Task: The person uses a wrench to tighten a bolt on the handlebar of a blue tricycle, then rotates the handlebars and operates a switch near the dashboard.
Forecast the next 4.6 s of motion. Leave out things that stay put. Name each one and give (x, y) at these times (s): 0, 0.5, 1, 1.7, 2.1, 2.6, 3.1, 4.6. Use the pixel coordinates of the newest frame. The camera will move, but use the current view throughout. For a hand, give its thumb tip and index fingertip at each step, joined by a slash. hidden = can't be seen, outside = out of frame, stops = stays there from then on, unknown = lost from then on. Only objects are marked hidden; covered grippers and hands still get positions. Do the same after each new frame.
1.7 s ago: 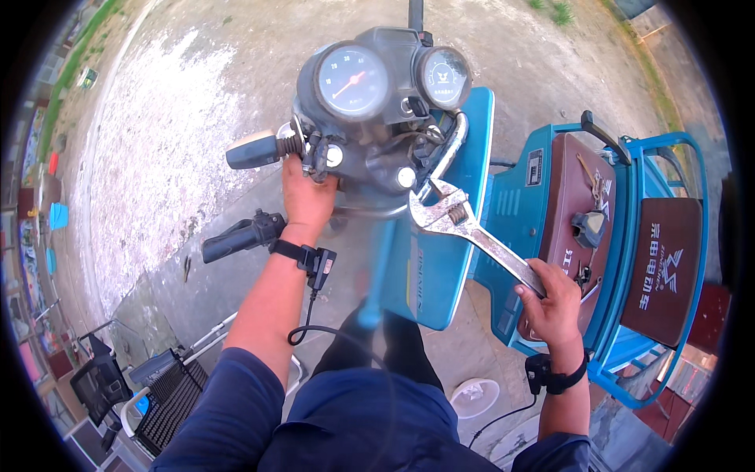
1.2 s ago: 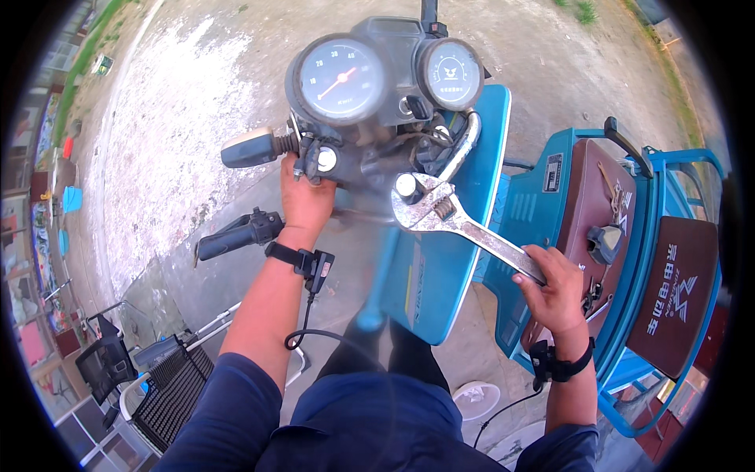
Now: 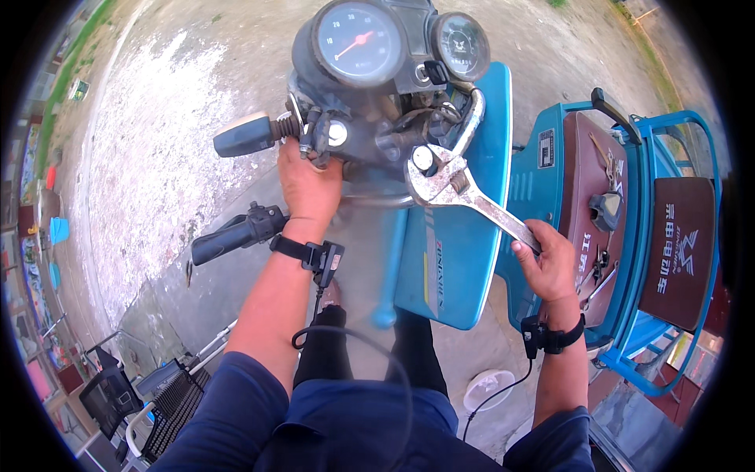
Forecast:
large silver adjustable wrench: (474, 199) (513, 212) (567, 191) (618, 267) (595, 271) (589, 268) stops
chrome handlebar with black grips and mirrors: (434, 183) (434, 183) (434, 183) (434, 183) (434, 183) (434, 183) (434, 183) (452, 150)
left hand: (333, 157)/(307, 141) (333, 155)/(304, 134) (302, 165)/(298, 145) (279, 226)/(241, 193) (239, 280)/(209, 246) (186, 267)/(178, 268) (200, 238)/(210, 246) (198, 295)/(207, 294)
right hand: (513, 244)/(524, 230) (519, 241)/(532, 224) (549, 242)/(550, 229) (572, 303)/(578, 302) (566, 303)/(576, 295) (578, 287)/(590, 276) (573, 150)/(573, 131) outside

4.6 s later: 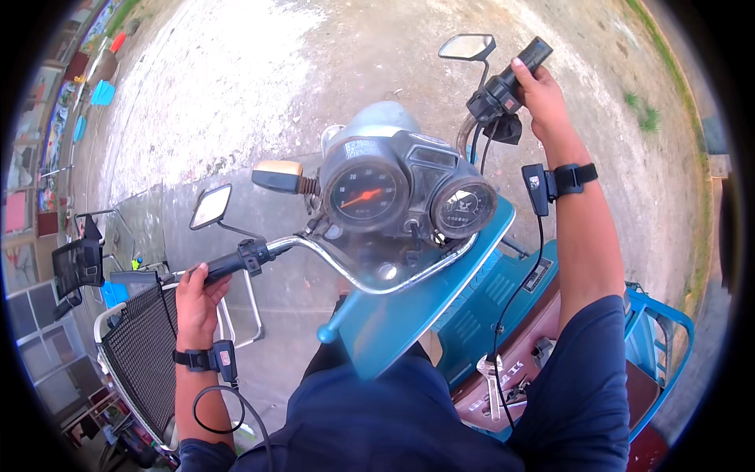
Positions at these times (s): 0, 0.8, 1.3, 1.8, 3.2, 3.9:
chrome handlebar with black grips and mirrors: (407, 283) (399, 306) (406, 315) (389, 322) (420, 313) (421, 312)
left hand: (202, 265)/(208, 263) (194, 327)/(191, 305) (204, 378)/(209, 342) (246, 413)/(239, 388) (193, 377)/(178, 347) (185, 366)/(169, 332)
right hand: (512, 59)/(511, 68) (595, 102)/(587, 99) (649, 233)/(634, 203) (646, 278)/(636, 254) (566, 318)/(554, 300) (562, 324)/(547, 301)

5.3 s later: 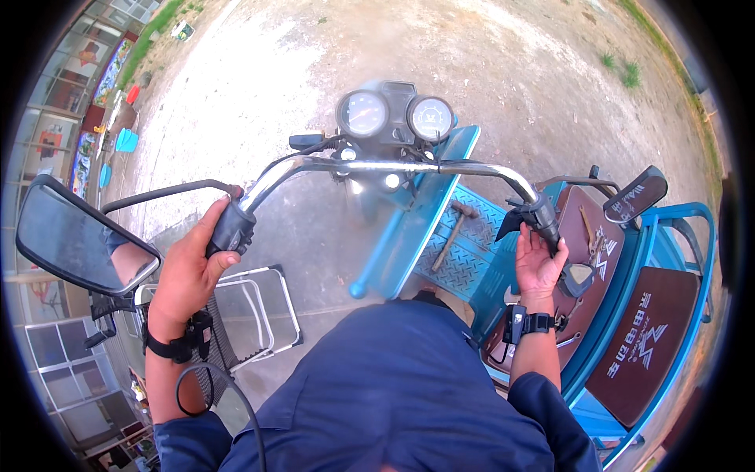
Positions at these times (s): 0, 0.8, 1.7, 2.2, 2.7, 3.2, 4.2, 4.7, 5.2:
chrome handlebar with black grips and mirrors: (399, 166) (383, 166) (384, 162) (385, 162) (386, 163) (387, 163) (405, 166) (385, 167) (371, 166)
small black clamp with bolts: (559, 321) (559, 321) (559, 321) (556, 325) (555, 323) (548, 311) (483, 254) (426, 163) (419, 160)
left hand: (241, 259)/(223, 200) (210, 251)/(203, 196) (210, 236)/(199, 194) (207, 235)/(195, 187) (212, 240)/(196, 187) (215, 240)/(198, 189) (239, 249)/(221, 192) (245, 258)/(225, 198) (247, 262)/(225, 199)
right hand: (563, 239)/(543, 225) (555, 313)/(555, 310) (542, 335)/(550, 333) (540, 332)/(546, 333) (542, 330)/(542, 331) (537, 313)/(538, 300) (478, 264)/(478, 239) (420, 176)/(433, 162) (420, 168)/(434, 152)

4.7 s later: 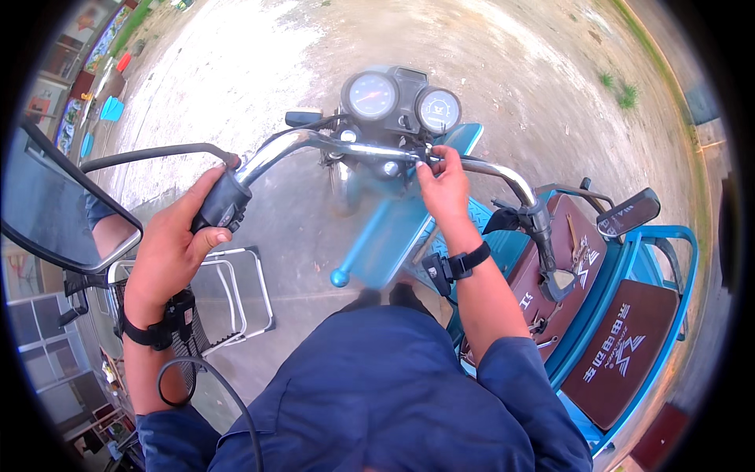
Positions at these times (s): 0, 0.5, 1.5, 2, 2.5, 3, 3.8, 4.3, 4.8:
chrome handlebar with black grips and mirrors: (395, 153) (383, 151) (378, 150) (374, 149) (369, 148) (365, 148) (364, 154) stops
right hand: (418, 168)/(431, 155) (418, 160)/(433, 146) (413, 158)/(430, 143) (413, 168)/(429, 146) (416, 171)/(428, 142) (423, 148)/(427, 139) (421, 148)/(425, 140) (420, 148)/(427, 141) (420, 151)/(429, 145)

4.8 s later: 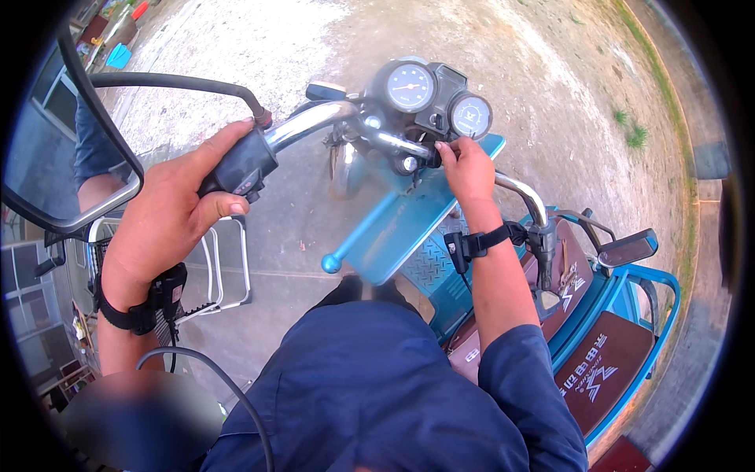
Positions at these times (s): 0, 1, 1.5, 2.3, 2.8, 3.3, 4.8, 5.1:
chrome handlebar with black grips and mirrors: (413, 149) (414, 147) (408, 147) (408, 147) (402, 145) (402, 145) (398, 142) (396, 142)

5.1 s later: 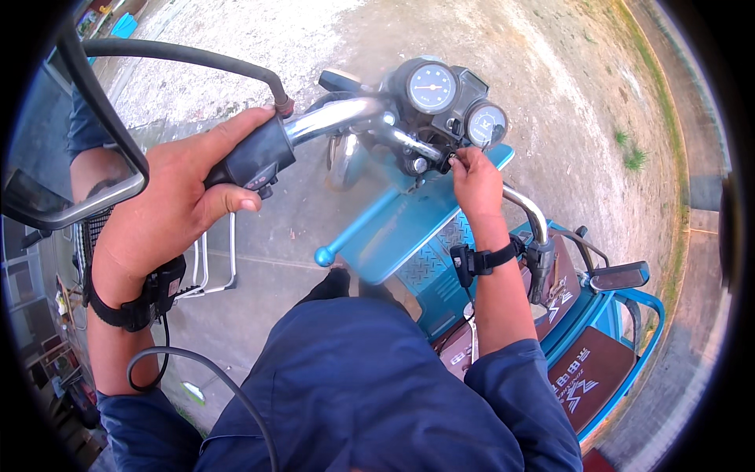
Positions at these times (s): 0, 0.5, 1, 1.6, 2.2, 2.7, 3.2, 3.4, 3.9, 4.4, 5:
chrome handlebar with black grips and mirrors: (426, 150) (425, 150) (422, 148) (413, 143) (411, 143) (411, 141) (417, 144) (418, 144) (412, 142) (403, 139) (401, 138)
small black clamp with bolts: (447, 160) (449, 161) (448, 160) (448, 159) (458, 158) (466, 159) (466, 173) (467, 167) (464, 168) (459, 157) (456, 157)
left hand: (269, 216)/(260, 109) (268, 217)/(260, 110) (264, 216)/(258, 112) (260, 219)/(263, 113) (257, 216)/(262, 112) (257, 219)/(262, 115) stops
right hand: (454, 161)/(460, 154) (461, 157)/(467, 158) (449, 160)/(458, 151) (437, 173)/(455, 147) (447, 172)/(466, 148) (474, 165)/(470, 151) (474, 163)/(460, 155) (467, 163)/(467, 149) (472, 159)/(469, 146) (462, 157)/(464, 150) (461, 156)/(463, 148)

